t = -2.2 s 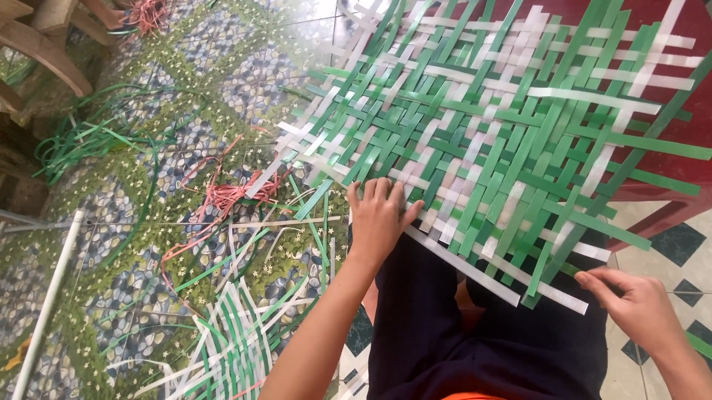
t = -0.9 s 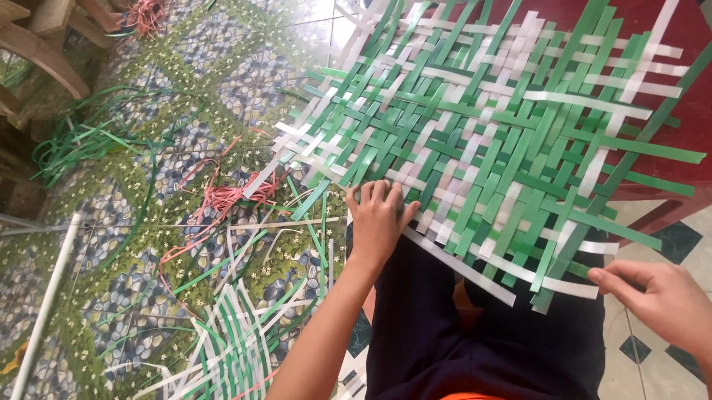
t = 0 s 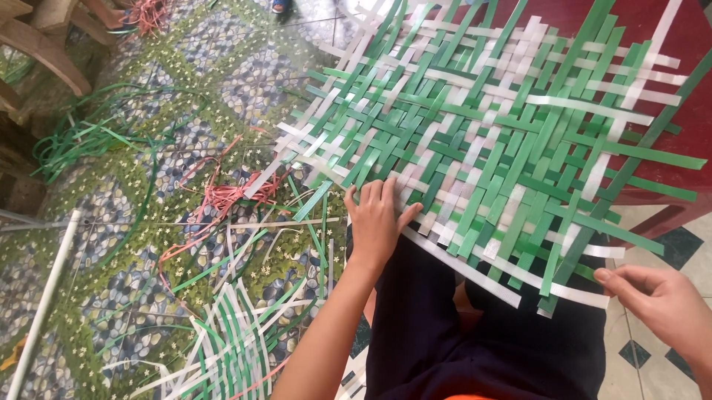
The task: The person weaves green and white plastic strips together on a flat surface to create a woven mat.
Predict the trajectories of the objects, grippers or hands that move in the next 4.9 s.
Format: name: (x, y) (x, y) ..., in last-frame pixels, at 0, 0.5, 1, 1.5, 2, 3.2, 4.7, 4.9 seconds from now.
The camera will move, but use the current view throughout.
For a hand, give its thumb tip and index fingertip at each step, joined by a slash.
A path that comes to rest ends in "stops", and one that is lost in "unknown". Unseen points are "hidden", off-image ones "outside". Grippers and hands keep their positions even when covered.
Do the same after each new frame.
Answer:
green and white woven mat: (481, 143) (482, 144) (478, 143) (478, 145) (474, 147) (465, 151) (468, 147) (472, 149)
white plastic strip: (406, 232) (408, 232) (408, 232) (407, 236) (403, 240) (378, 239) (397, 230) (397, 234)
left hand: (420, 204)/(392, 176) (422, 205)/(393, 176) (419, 207)/(399, 175) (421, 211)/(392, 195) (422, 219)/(391, 205) (358, 221)/(349, 215) (347, 215)/(396, 219) (392, 260)/(411, 248)
right hand: (601, 276)/(606, 302) (584, 271)/(585, 287) (573, 274)/(575, 283) (574, 282)/(574, 284) (569, 288)/(568, 287) (607, 292)/(610, 318) (609, 299)/(609, 307) (608, 303)/(608, 309)

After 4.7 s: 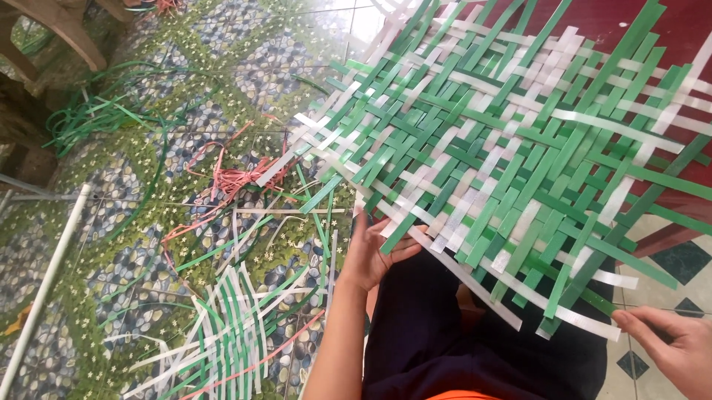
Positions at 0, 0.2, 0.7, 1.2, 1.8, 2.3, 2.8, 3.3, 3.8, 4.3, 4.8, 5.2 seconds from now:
white plastic strip: (409, 230) (409, 234) (412, 231) (415, 231) (412, 234) (413, 235) (415, 235) (415, 236) (417, 235) (421, 234) (422, 236) (429, 243)
left hand: (361, 211)/(409, 219) (403, 259)/(421, 249) (453, 271)/(458, 272) (466, 274)/(469, 284) (470, 289)/(473, 303) (477, 287)/(474, 289) (473, 288)/(477, 290) (473, 289)/(475, 289) (477, 285)/(480, 284) (464, 267)/(477, 283) (476, 275)/(467, 312) (485, 206)/(458, 158)
right hand: (618, 320)/(617, 327) (616, 323)/(616, 329) (615, 323)/(613, 320) (619, 326)/(616, 324) (618, 324)/(618, 321) (618, 326)/(619, 324) (618, 324)/(618, 322) (619, 324)/(619, 321) (621, 323)/(620, 321) (625, 323)/(625, 325) (633, 325)/(630, 324) (636, 331)/(642, 365)

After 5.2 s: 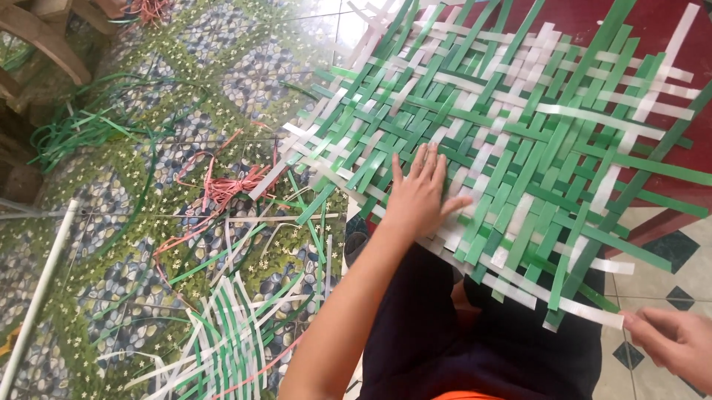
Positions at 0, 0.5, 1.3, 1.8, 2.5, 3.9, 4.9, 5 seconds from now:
right hand: (625, 315)/(633, 349) (602, 296)/(611, 326) (622, 276)/(637, 299) (632, 285)/(638, 307) (624, 283)/(625, 296) (609, 287)/(602, 302) (585, 284)/(589, 288) (592, 288)/(596, 287)

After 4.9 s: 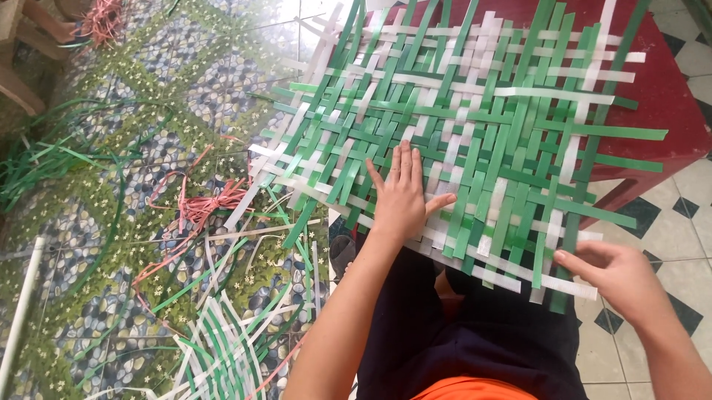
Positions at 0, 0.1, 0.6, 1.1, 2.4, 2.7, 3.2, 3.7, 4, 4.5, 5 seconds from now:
green and white woven mat: (447, 140) (447, 141) (446, 140) (448, 142) (449, 142) (451, 142) (446, 146) (450, 146) (457, 142) stops
white plastic strip: (407, 243) (407, 244) (406, 244) (406, 244) (408, 245) (412, 244) (422, 254) (441, 253) (443, 250) stops
left hand: (455, 196)/(412, 151) (455, 197)/(412, 150) (454, 197)/(412, 151) (454, 201)/(413, 151) (460, 207)/(421, 153) (462, 206)/(422, 153) (465, 195)/(425, 157) (428, 175)/(403, 158) (380, 146)/(364, 120) (412, 160)/(372, 112) (420, 168)/(378, 113)
right hand: (559, 259)/(564, 262) (566, 262)/(570, 260) (569, 260)/(566, 248) (567, 261)/(567, 253) (585, 145)/(591, 150) (581, 146)/(587, 151) (567, 139)/(588, 135) (492, 149)/(529, 122) (496, 149)/(538, 119) (510, 136)/(555, 100) (497, 145)/(553, 102)

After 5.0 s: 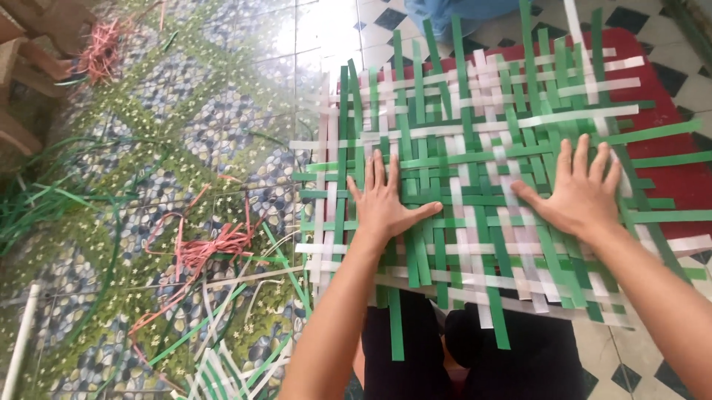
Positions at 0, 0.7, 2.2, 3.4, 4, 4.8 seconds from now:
left hand: (435, 211)/(390, 156) (395, 207)/(367, 160) (405, 198)/(369, 154) (405, 194)/(372, 153) stops
right hand: (512, 187)/(563, 143) (517, 186)/(559, 142) (517, 180)/(558, 134) (543, 138)/(537, 129) (545, 140)/(549, 146) (533, 130)/(552, 138)

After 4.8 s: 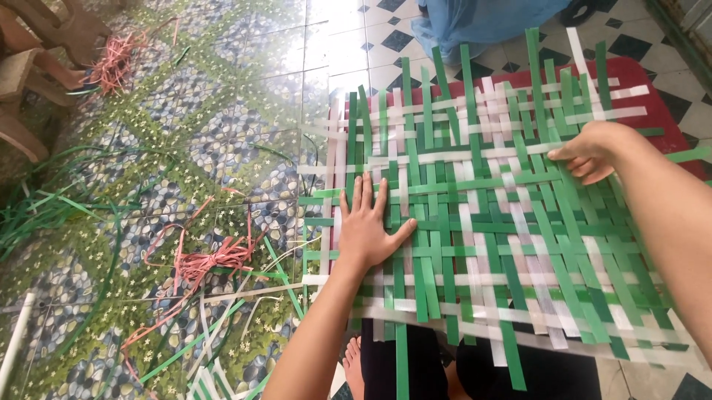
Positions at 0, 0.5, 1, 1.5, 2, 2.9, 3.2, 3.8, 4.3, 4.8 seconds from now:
right hand: (551, 160)/(570, 168) (548, 156)/(569, 170) (545, 155)/(569, 169) (545, 156)/(576, 172) (570, 178)/(584, 174) (573, 218)/(600, 222) (573, 218)/(601, 223) (568, 246)/(596, 223) (567, 248)/(599, 227) (572, 236)/(599, 229)

